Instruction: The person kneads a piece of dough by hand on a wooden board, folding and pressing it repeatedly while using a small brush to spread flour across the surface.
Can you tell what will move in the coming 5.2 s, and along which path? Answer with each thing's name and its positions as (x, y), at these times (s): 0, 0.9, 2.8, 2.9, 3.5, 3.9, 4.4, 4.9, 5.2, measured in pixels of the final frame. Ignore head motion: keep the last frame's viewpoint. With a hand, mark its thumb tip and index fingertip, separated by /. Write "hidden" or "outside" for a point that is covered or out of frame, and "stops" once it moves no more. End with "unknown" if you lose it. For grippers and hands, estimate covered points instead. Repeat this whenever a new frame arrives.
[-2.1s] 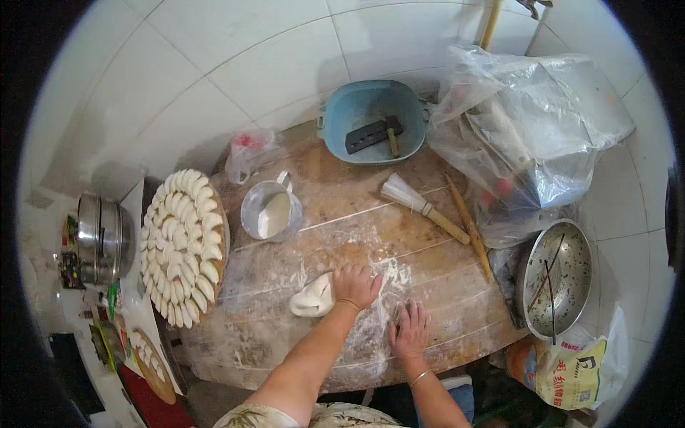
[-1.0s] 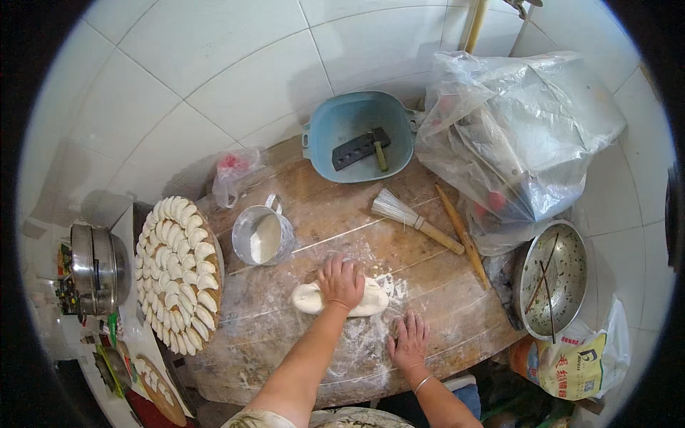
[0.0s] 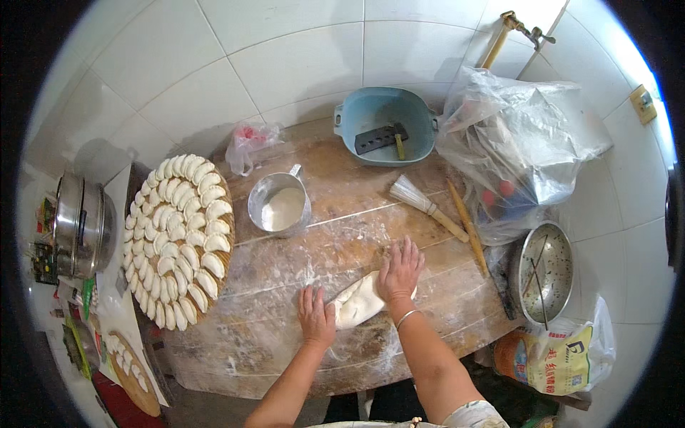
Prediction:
piece of white dough: (366, 296) (375, 299) (409, 293) (407, 293) (400, 300) (379, 319) (372, 306) (373, 297) (373, 290)
left hand: (334, 308)/(321, 291) (341, 322)/(336, 307) (421, 327)/(412, 320) (421, 327)/(410, 320) (371, 319)/(362, 308) (357, 339)/(349, 331) (345, 313)/(339, 303) (347, 310)/(335, 297) (345, 291)/(330, 273)
right hand: (385, 261)/(396, 244) (384, 286)/(390, 266) (372, 283)/(376, 270) (374, 281)/(378, 268) (419, 259)/(423, 268) (379, 277)/(383, 278) (383, 276)/(391, 280) (370, 250)/(378, 259) (387, 239)/(385, 253)

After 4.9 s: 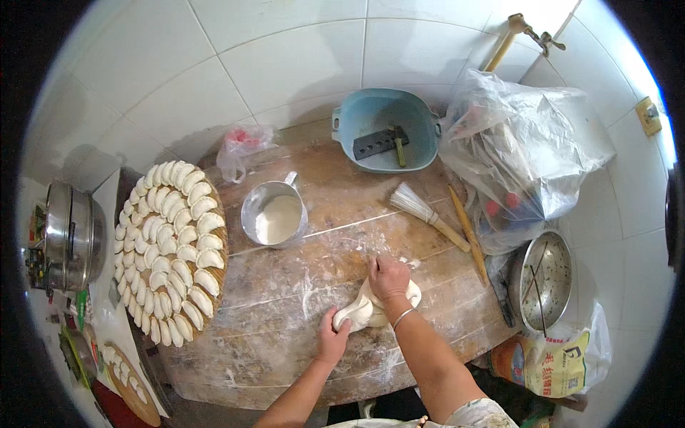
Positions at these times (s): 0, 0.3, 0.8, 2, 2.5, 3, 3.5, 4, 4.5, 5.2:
piece of white dough: (374, 305) (374, 299) (373, 305) (390, 291) (385, 290) (384, 294) (385, 296) (387, 355) (390, 319) (387, 333)
left hand: (348, 319)/(334, 305) (345, 300)/(330, 282) (347, 317)/(330, 301) (397, 260)/(388, 259) (383, 248)/(379, 249) (398, 279)/(391, 273) (396, 260)/(386, 265) (386, 352)/(387, 340) (395, 285)/(388, 269) (388, 315)/(387, 304)
right hand: (370, 258)/(378, 267) (388, 247)/(385, 260) (358, 287)/(364, 286) (399, 264)/(400, 255) (396, 267)/(395, 264) (400, 283)/(401, 274) (400, 273)/(400, 271) (393, 358)/(394, 344) (402, 291)/(405, 284) (387, 319)/(390, 306)

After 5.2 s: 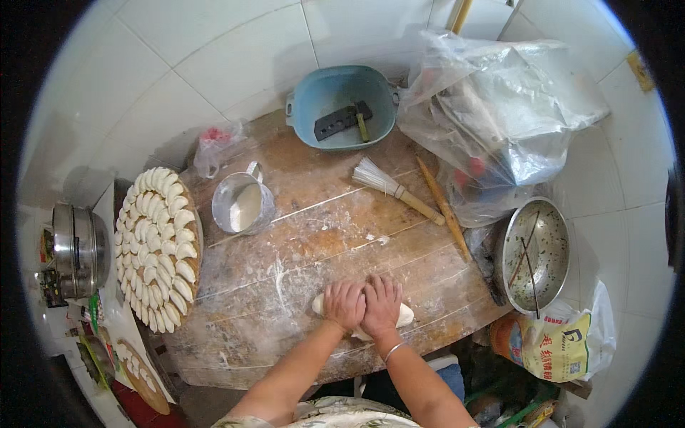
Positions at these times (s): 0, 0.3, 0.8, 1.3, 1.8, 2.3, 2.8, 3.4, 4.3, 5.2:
piece of white dough: (363, 312) (364, 290) (354, 305) (322, 344) (319, 318) (326, 323) (328, 309) (327, 338) (374, 330) (390, 311)
left hand: (363, 294)/(361, 283) (355, 238)/(351, 230) (347, 310)/(336, 294) (318, 331)/(318, 314) (323, 313)/(318, 294) (344, 317)/(341, 307) (348, 303)/(349, 291) (346, 351)/(346, 335) (391, 312)/(386, 311) (416, 301)/(419, 287)
right hand: (363, 298)/(366, 285) (368, 249)/(376, 233) (369, 286)/(378, 276) (322, 323)/(328, 314) (317, 307)/(325, 296) (340, 316)/(346, 304) (395, 323)/(418, 309) (406, 318)/(426, 306) (413, 311)/(394, 313) (422, 288)/(432, 279)

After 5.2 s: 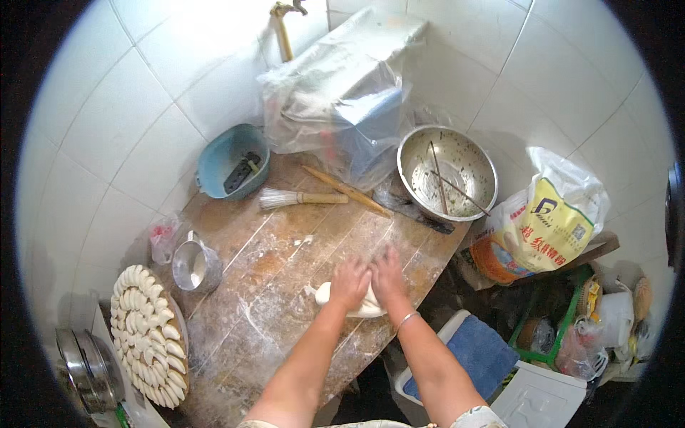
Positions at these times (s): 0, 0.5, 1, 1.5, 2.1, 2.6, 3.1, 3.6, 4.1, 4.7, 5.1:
piece of white dough: (358, 300) (356, 316) (356, 290) (307, 328) (286, 345) (276, 324) (293, 329) (280, 308) (278, 321) (273, 301) (309, 321)
left hand: (371, 278)/(368, 266) (353, 313)/(349, 298) (371, 275)/(365, 259) (299, 327)/(291, 313) (290, 339)/(271, 324) (266, 294)/(265, 287) (301, 323)/(294, 315) (274, 286)/(273, 282) (277, 322)/(264, 300) (253, 286)/(254, 279) (312, 335)/(304, 321)
right hand: (372, 265)/(377, 255) (367, 310)/(370, 300) (375, 255)/(383, 244) (317, 271)/(305, 291) (281, 340)/(281, 321) (265, 287)/(266, 286) (299, 318)/(298, 304) (271, 281)/(275, 283) (273, 314)/(274, 302) (256, 285)/(257, 277) (313, 331)/(312, 320)

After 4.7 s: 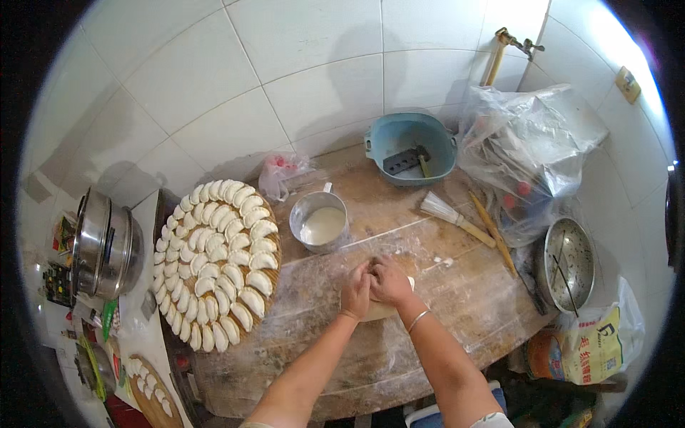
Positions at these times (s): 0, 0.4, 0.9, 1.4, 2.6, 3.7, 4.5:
piece of white dough: (377, 299) (405, 335) (409, 288) (414, 276) (417, 297) (410, 318) (404, 335)
left hand: (368, 275)/(368, 267) (403, 350)/(404, 334) (404, 248)/(402, 247) (420, 279)/(417, 262) (423, 311)/(424, 292) (442, 325)/(440, 297) (402, 316)/(401, 303)
right hand: (370, 275)/(371, 267) (399, 344)/(404, 333) (422, 247)/(424, 242) (421, 295)/(427, 275) (420, 316)/(431, 297) (467, 310)/(461, 309) (409, 316)/(415, 307)

